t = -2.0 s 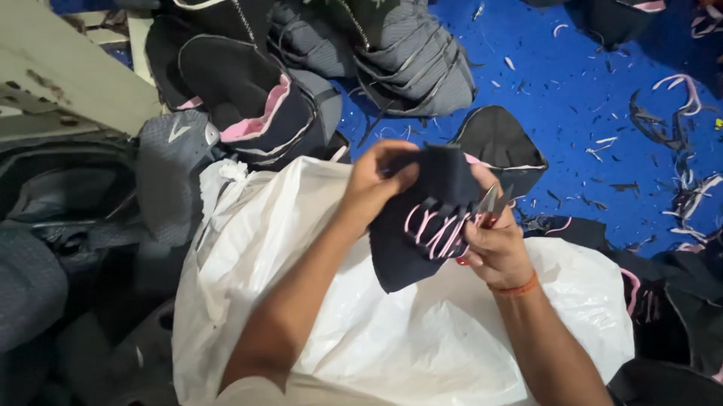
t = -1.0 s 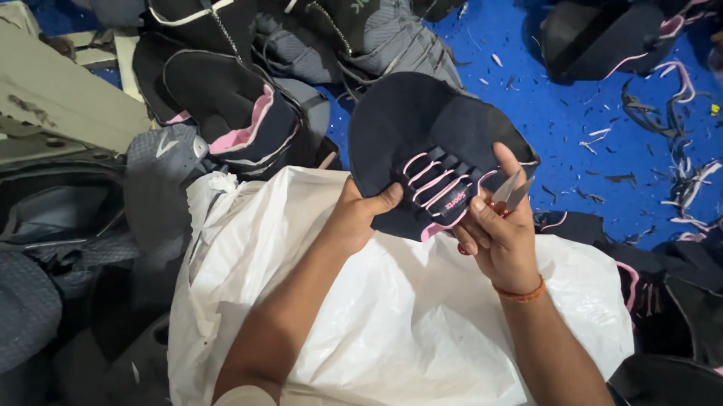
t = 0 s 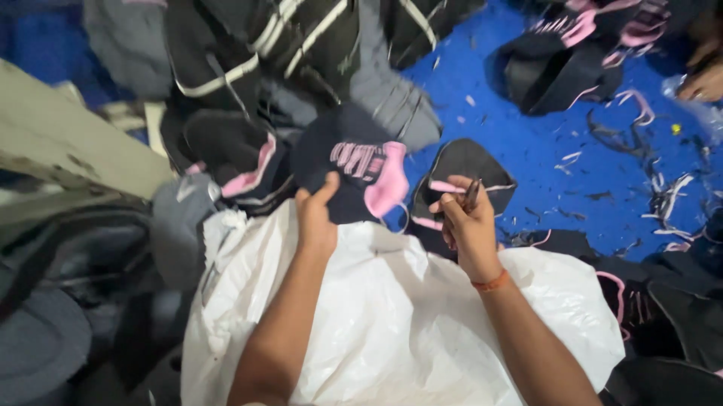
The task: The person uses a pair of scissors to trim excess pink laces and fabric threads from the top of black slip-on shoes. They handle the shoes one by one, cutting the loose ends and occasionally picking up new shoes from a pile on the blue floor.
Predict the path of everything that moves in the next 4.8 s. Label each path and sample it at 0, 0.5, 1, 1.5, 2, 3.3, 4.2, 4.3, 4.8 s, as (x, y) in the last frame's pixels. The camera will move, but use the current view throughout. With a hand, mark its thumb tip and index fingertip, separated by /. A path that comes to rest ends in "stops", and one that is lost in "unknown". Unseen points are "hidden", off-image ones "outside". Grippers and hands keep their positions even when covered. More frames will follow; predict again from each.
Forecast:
navy shoe upper with pink laces: (465, 175) (465, 175) (463, 189) (480, 135) (423, 201) (415, 198) (420, 210) (421, 214) (420, 220)
red-handled thread snips: (469, 200) (482, 185) (575, 199) (501, 199) (490, 215) (489, 226) (455, 250) (452, 252) (460, 235)
left hand: (335, 176)/(335, 167) (462, 184)/(453, 174) (456, 217)/(455, 189) (445, 186)/(439, 145) (381, 211)/(384, 183) (400, 230)/(398, 208) (408, 248)/(408, 220) (409, 250)/(409, 223) (407, 256)/(403, 242)
right hand: (446, 196)/(450, 181) (464, 178)/(467, 171) (584, 179)/(582, 170) (486, 191)/(470, 184) (454, 220)/(457, 204) (460, 209)/(478, 210) (447, 248)/(434, 225) (448, 247)/(433, 229) (437, 241)/(439, 225)

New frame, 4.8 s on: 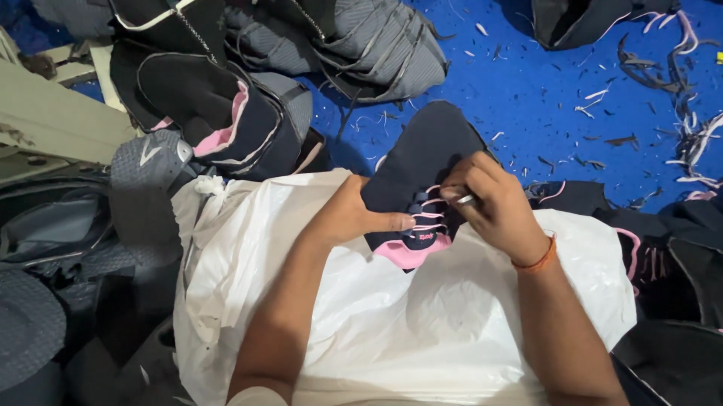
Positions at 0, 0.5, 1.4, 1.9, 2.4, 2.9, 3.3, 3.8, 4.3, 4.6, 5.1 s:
navy shoe upper with pink laces: (423, 183) (423, 186) (416, 168) (412, 175) (413, 165) (408, 162) (407, 156) (421, 158) (421, 160) (419, 163) (372, 131)
red-handled thread snips: (471, 200) (463, 186) (463, 203) (447, 194) (485, 197) (461, 212) (484, 192) (504, 164) (509, 167) (506, 167) (483, 153)
left hand: (409, 226)/(404, 209) (410, 228)/(406, 212) (401, 211)/(399, 181) (409, 215)/(408, 190) (392, 205)/(396, 173) (394, 207)/(395, 177) (394, 203)/(395, 173) (402, 213)/(399, 182) (403, 227)/(406, 191) (406, 232)/(406, 194) (380, 190)/(372, 165)
right hand: (443, 206)/(444, 189) (457, 197)/(457, 172) (434, 197)/(449, 184) (444, 201)/(445, 180) (452, 195)/(457, 179) (437, 214)/(446, 194) (447, 195)/(456, 183) (468, 163)/(473, 156) (472, 166)/(480, 154) (462, 166)/(475, 159) (475, 177)/(487, 143)

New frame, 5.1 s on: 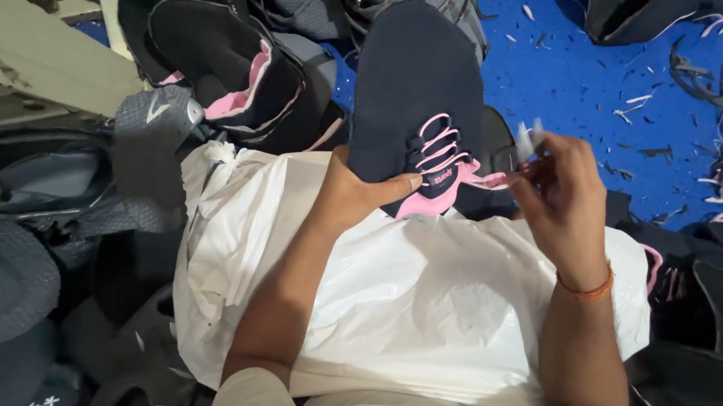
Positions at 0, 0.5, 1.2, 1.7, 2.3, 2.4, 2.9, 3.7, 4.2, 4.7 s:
navy shoe upper with pink laces: (416, 113) (429, 115) (427, 118) (434, 124) (432, 122) (432, 122) (427, 123) (425, 116) (434, 115) (432, 117)
red-handled thread snips: (531, 152) (468, 198) (462, 193) (466, 200) (468, 210) (462, 210) (481, 200) (491, 189) (512, 177) (519, 181)
left hand: (416, 179)/(409, 150) (419, 185)/(411, 176) (420, 190)/(419, 152) (421, 201)/(418, 150) (421, 192)/(420, 150) (423, 193)/(420, 155) (418, 190)/(418, 150) (422, 168)/(426, 149) (438, 173)/(443, 164) (446, 194)/(442, 169)
right hand: (516, 178)/(538, 142) (466, 215)/(477, 181) (462, 209)/(472, 177) (467, 211)/(476, 194) (462, 227)/(485, 208) (454, 227)/(478, 208) (464, 215)/(490, 206) (458, 193)/(483, 180) (471, 187)/(492, 172) (479, 188)/(499, 170)

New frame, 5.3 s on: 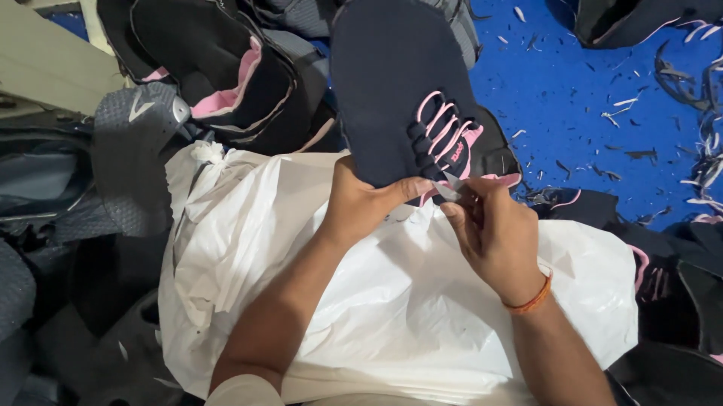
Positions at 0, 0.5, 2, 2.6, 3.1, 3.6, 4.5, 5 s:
navy shoe upper with pink laces: (403, 104) (410, 111) (427, 121) (430, 122) (439, 156) (444, 157) (446, 161) (449, 152)
red-handled thread snips: (458, 193) (454, 200) (509, 180) (514, 183) (540, 179) (545, 181) (551, 183) (533, 159)
left hand: (427, 182)/(417, 170) (425, 186)/(417, 170) (432, 194)/(429, 167) (422, 192)/(423, 165) (376, 209)/(400, 162) (379, 204)/(402, 163) (384, 212)/(409, 169) (403, 204)/(443, 162)
right hand: (443, 207)/(472, 183) (446, 210)/(461, 200) (468, 189)/(488, 160) (475, 184)/(490, 166) (505, 194)/(504, 159) (494, 199)/(498, 158) (498, 201)/(508, 154) (531, 148)/(511, 170)

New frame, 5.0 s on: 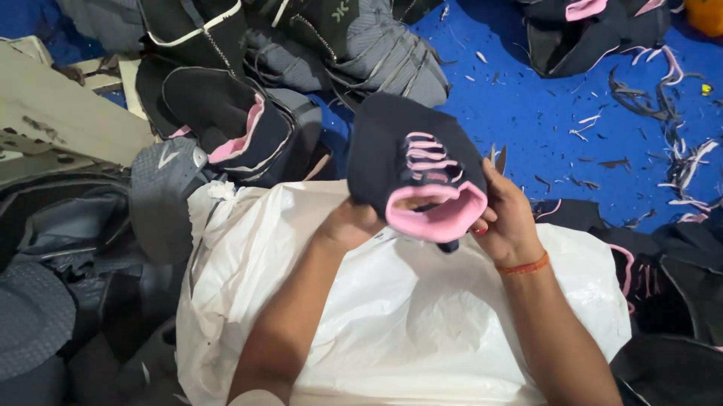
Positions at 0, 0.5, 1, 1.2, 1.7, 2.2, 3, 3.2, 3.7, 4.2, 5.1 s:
navy shoe upper with pink laces: (418, 171) (406, 162) (388, 171) (398, 180) (405, 179) (400, 190) stops
red-handled thread snips: (495, 171) (480, 180) (486, 186) (497, 208) (511, 229) (501, 221) (504, 214) (502, 215) (500, 214) (500, 212) (496, 204)
left hand: (379, 219)/(413, 181) (369, 166)/(393, 153) (385, 184)/(386, 157) (400, 204)/(407, 180) (403, 224)/(415, 208) (390, 210)/(398, 187) (388, 209)/(403, 185) (388, 209)/(405, 187) (390, 212)/(407, 188) (390, 211)/(403, 186) (390, 201)/(399, 171)
right hand: (491, 162)/(476, 182) (473, 169)/(473, 198) (464, 180)/(476, 176) (461, 203)/(463, 186) (456, 233)/(474, 213) (459, 221)/(476, 204) (456, 221)/(458, 199) (460, 219)/(460, 205) (461, 220)/(457, 201) (462, 213)/(457, 208) (460, 206)/(454, 194)

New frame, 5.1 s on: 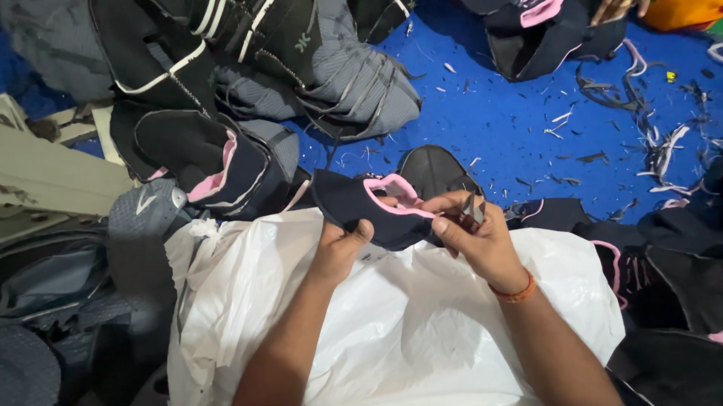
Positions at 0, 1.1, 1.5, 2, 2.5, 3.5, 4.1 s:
navy shoe upper with pink laces: (373, 210) (374, 207) (380, 211) (388, 196) (385, 192) (460, 164) (461, 160)
red-handled thread snips: (471, 214) (464, 214) (461, 211) (462, 214) (465, 219) (534, 176) (530, 188)
left hand: (368, 221)/(375, 189) (369, 217)/(376, 186) (368, 209)/(379, 190) (379, 212)/(383, 187) (380, 216)/(380, 191) (359, 194)/(365, 189) (359, 194)/(365, 189)
right hand: (437, 220)/(431, 208) (435, 219)/(422, 207) (432, 214)/(422, 200) (418, 226)/(423, 199) (436, 218)/(428, 199) (496, 171)/(507, 167) (502, 172)/(501, 166)

